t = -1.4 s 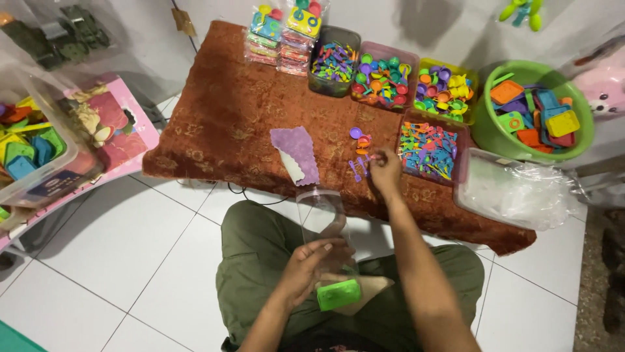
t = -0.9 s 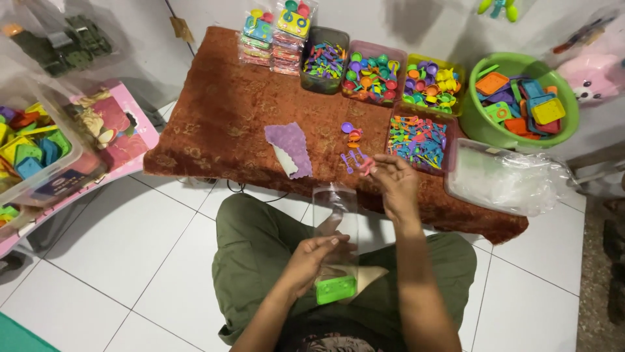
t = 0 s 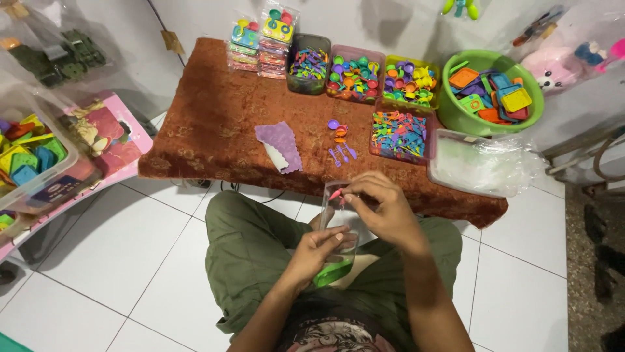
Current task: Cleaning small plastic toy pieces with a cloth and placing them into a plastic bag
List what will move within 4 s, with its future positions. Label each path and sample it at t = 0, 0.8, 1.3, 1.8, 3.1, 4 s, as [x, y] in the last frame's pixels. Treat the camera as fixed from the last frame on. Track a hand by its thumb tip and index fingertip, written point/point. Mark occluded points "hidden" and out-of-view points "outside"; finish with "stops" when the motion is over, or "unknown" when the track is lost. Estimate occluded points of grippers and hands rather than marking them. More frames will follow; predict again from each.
clear plastic bag with green toy tray: [338, 235] [348, 235] [349, 236] [350, 235] [350, 205] [311, 207]
small pink toy piece: [336, 195] [359, 187] [355, 212] [357, 212] [343, 233] hidden
left hand: [340, 239]/[349, 229] [351, 245]/[360, 233] [349, 244]/[358, 225] [353, 260]/[360, 231] [330, 244]/[342, 228] [303, 210]/[315, 199]
right hand: [348, 200]/[346, 194] [365, 188]/[366, 185] [359, 204]/[357, 203] [357, 200]/[352, 198] [346, 222]/[343, 211] [322, 240]/[318, 225]

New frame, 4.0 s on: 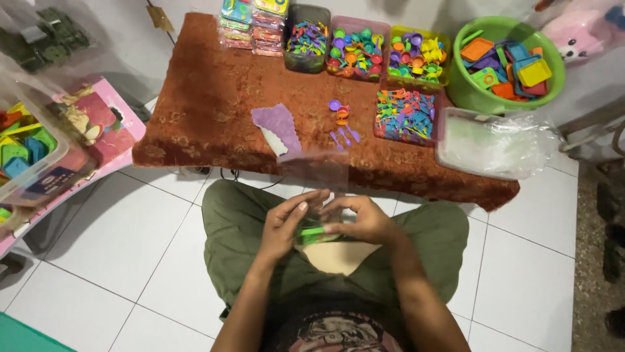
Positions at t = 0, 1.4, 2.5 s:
clear plastic bag with green toy tray: [314, 199] [327, 198] [346, 212]
small orange toy piece: [342, 122] [335, 146] [346, 195]
left hand: [305, 203]/[319, 190] [324, 208]/[336, 196] [343, 224]/[349, 201]
right hand: [327, 233]/[322, 217] [347, 150]/[341, 140] [354, 185]/[342, 178]

